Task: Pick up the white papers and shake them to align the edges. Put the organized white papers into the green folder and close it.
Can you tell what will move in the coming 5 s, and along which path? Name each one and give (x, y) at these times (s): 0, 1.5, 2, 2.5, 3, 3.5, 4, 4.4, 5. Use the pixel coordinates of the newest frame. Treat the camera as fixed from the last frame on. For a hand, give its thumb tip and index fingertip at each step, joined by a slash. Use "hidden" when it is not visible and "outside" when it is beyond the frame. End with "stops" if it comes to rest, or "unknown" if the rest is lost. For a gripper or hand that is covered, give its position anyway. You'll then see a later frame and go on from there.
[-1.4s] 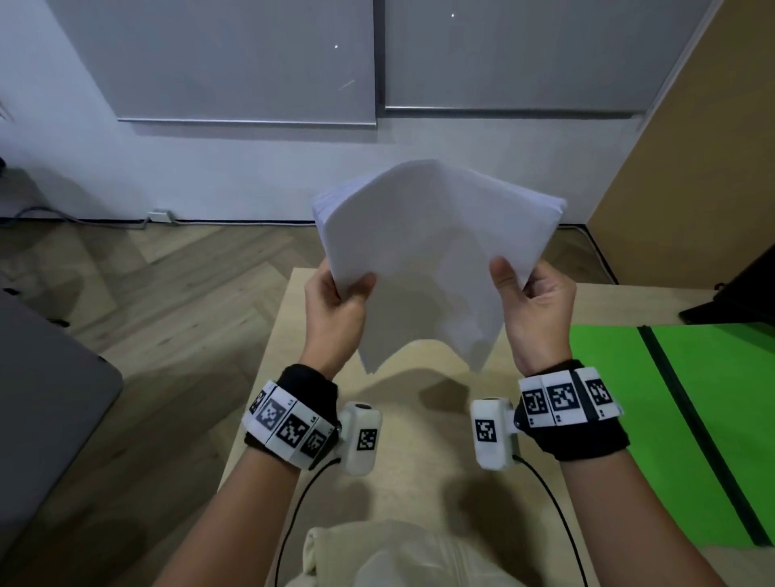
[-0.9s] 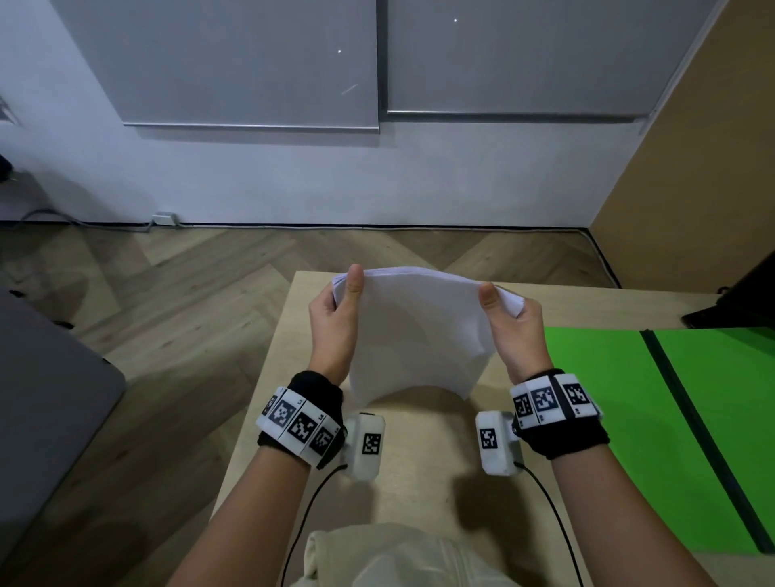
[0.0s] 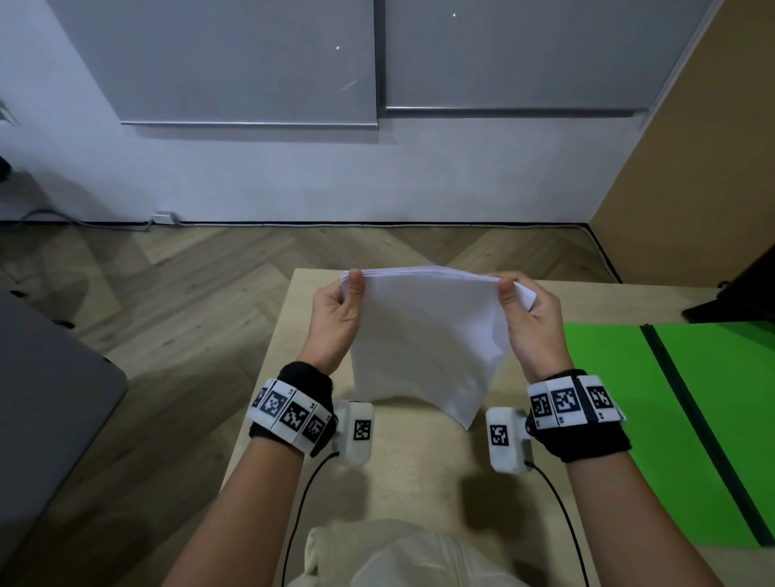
stack of white papers: (430, 339) (573, 413) (659, 446) (658, 436) (588, 409) (543, 406) (544, 406) (555, 408) (647, 432)
green folder with black spine: (700, 424) (700, 424) (700, 424) (672, 422) (547, 406) (521, 406) (528, 404) (538, 405) (549, 405)
left hand: (358, 266)/(375, 307) (503, 394)/(509, 400) (558, 408)/(568, 418) (543, 403)/(534, 396) (429, 350)/(434, 341) (421, 349)/(431, 352) (450, 349)/(467, 344) (473, 348)/(487, 356) (535, 374)/(543, 386)
right hand: (500, 275)/(480, 281) (622, 406)/(630, 410) (718, 447)/(746, 453) (724, 440)/(746, 438) (640, 405)/(643, 402) (584, 396)/(599, 393) (581, 403)/(593, 402) (575, 370)/(599, 357) (607, 350)/(611, 371)

